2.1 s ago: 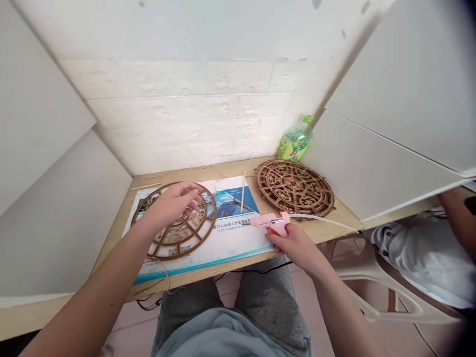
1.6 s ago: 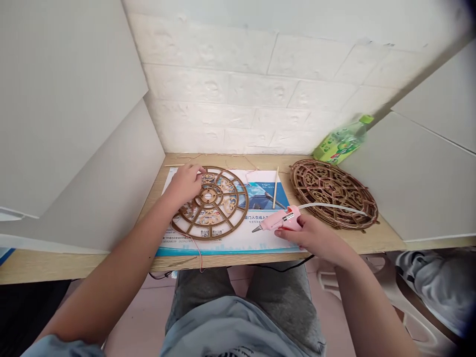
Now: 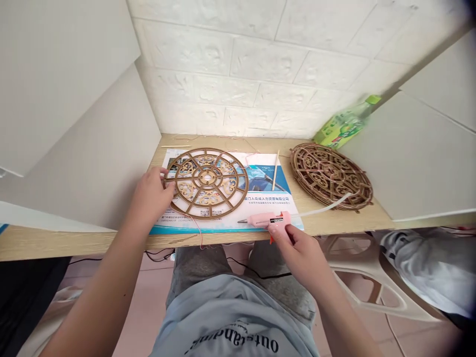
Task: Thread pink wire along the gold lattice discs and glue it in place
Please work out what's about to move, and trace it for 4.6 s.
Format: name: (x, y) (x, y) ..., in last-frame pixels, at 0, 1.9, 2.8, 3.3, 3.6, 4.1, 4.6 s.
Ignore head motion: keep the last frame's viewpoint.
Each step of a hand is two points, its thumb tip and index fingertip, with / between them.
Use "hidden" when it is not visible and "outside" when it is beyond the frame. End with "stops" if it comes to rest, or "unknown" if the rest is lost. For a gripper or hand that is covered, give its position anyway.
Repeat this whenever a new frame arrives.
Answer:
gold lattice disc: (206, 181) (207, 189) (214, 176) (208, 177) (206, 177) (208, 184) (203, 194)
pink hot glue gun: (274, 221) (283, 204) stops
thin pink wire: (193, 220) (189, 232) (195, 235) (190, 236) (188, 239) (190, 234) (179, 235)
left hand: (172, 182)/(169, 174) (161, 192)/(165, 184) (208, 235)/(206, 235) (204, 237)/(200, 244) (203, 236)/(198, 253) (194, 228)/(192, 228) (185, 224)/(179, 223)
right hand: (271, 224)/(284, 247) (264, 217)/(269, 222) (221, 229)/(224, 229) (219, 233)/(220, 230) (218, 234)/(218, 232) (210, 227)/(212, 232) (287, 214)/(298, 224)

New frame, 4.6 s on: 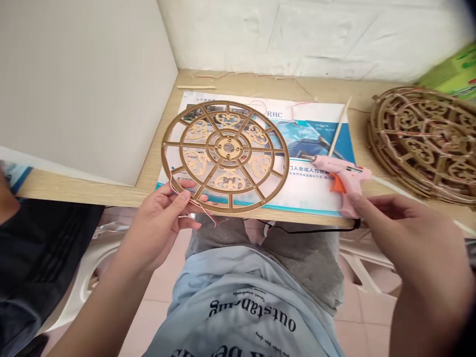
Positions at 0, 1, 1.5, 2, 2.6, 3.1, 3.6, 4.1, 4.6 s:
gold lattice disc: (227, 152) (223, 145) (225, 153) (221, 156) stops
pink hot glue gun: (344, 176) (333, 187) (305, 216) (301, 213) (304, 212) (302, 212) (302, 211) (304, 211) (306, 212)
thin pink wire: (192, 201) (179, 190) (179, 198) (177, 198) stops
left hand: (199, 189)/(194, 186) (192, 186)/(182, 173) (190, 198)/(184, 182) (183, 198)/(182, 182) (184, 198)/(183, 182) (184, 199)/(182, 182) stops
right hand: (346, 195)/(357, 210) (324, 205)/(316, 214) (295, 230)/(292, 245) (290, 232)/(285, 242) (296, 233)/(306, 255) (293, 234)/(323, 263) (290, 234)/(328, 266) unknown

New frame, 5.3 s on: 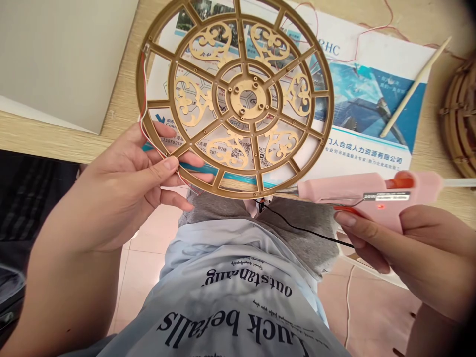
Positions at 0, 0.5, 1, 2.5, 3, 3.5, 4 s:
gold lattice disc: (244, 98) (247, 94) (252, 56) (256, 47) (244, 69) (249, 76) (243, 84)
pink hot glue gun: (376, 194) (403, 175) (431, 155) (399, 146) stops
thin pink wire: (165, 157) (176, 167) (165, 149) (234, 196) (239, 204) (253, 190) (243, 206)
left hand: (182, 163)/(177, 140) (187, 159)/(177, 140) (177, 153)/(166, 117) (189, 146)/(169, 122) (195, 151)/(177, 126) (200, 158)/(181, 125) (197, 158)/(181, 133)

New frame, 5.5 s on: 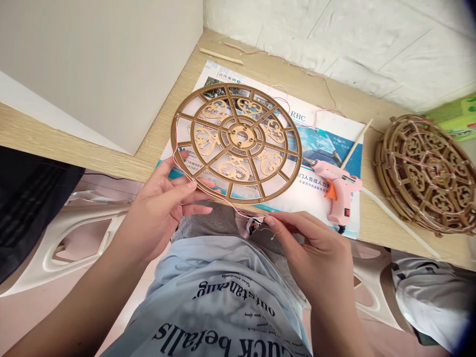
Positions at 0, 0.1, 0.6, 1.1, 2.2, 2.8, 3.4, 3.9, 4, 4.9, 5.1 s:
thin pink wire: (238, 211) (239, 213) (235, 215) (263, 207) (256, 213) (235, 197) (233, 189) (234, 191) (235, 192) (231, 203) (232, 203)
left hand: (203, 181)/(196, 158) (204, 181)/(195, 156) (201, 177)/(191, 153) (254, 224)/(262, 215) (241, 209)/(257, 214) (224, 237)/(238, 240) (235, 194)/(240, 220) (236, 202)/(244, 220) stops
right hand: (270, 217)/(267, 220) (273, 216)/(267, 217) (270, 209)/(268, 218) (262, 203)/(256, 218) (259, 214)/(253, 218) (262, 205)/(260, 213) (262, 201)/(262, 209) (262, 205)/(264, 213) (261, 205)/(266, 212) (263, 207)/(257, 212) (265, 208)/(259, 213)

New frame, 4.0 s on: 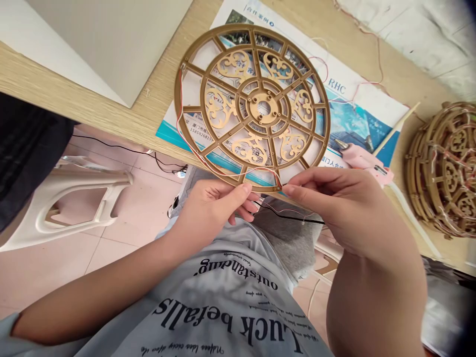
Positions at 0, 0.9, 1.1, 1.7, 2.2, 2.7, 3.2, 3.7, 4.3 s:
thin pink wire: (251, 170) (246, 182) (248, 182) (248, 169) (249, 168) (246, 169) (274, 186) (270, 184) (270, 184)
left hand: (256, 181)/(259, 202) (254, 179)/(256, 200) (254, 179)/(257, 200) (253, 178)/(257, 201) (253, 178)/(257, 200) (252, 178)/(252, 202) (274, 190)/(278, 179) (259, 171)/(258, 174) (255, 165)/(255, 175)
right hand: (282, 187)/(284, 196) (286, 190)/(278, 195) (288, 190)/(279, 196) (280, 190)/(282, 192) (282, 189)/(284, 190) (286, 187)/(281, 189) (288, 189)/(282, 188) (292, 188)/(283, 186) (295, 187)/(285, 188)

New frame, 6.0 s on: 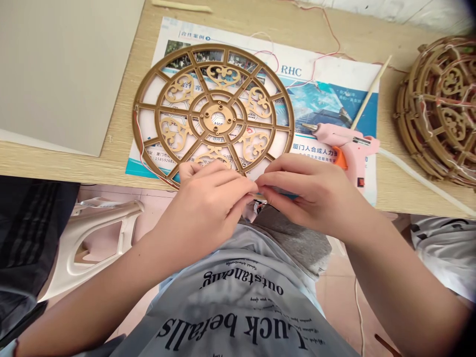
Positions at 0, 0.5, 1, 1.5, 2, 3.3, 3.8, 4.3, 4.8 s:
thin wooden stick: (370, 93) (370, 93) (370, 93) (370, 93) (370, 93) hidden (361, 150) (346, 161) (362, 161)
left hand: (248, 191)/(249, 200) (242, 190)/(245, 198) (243, 192)/(250, 196) (241, 191)/(254, 194) (241, 190)/(252, 192) (240, 190)/(253, 195) (242, 190)/(250, 197) (237, 190)/(246, 198) (239, 193)/(242, 197)
right hand: (264, 188)/(257, 193) (264, 189)/(263, 196) (259, 194)/(259, 192) (263, 192)/(257, 184) (262, 190)/(252, 180) unknown

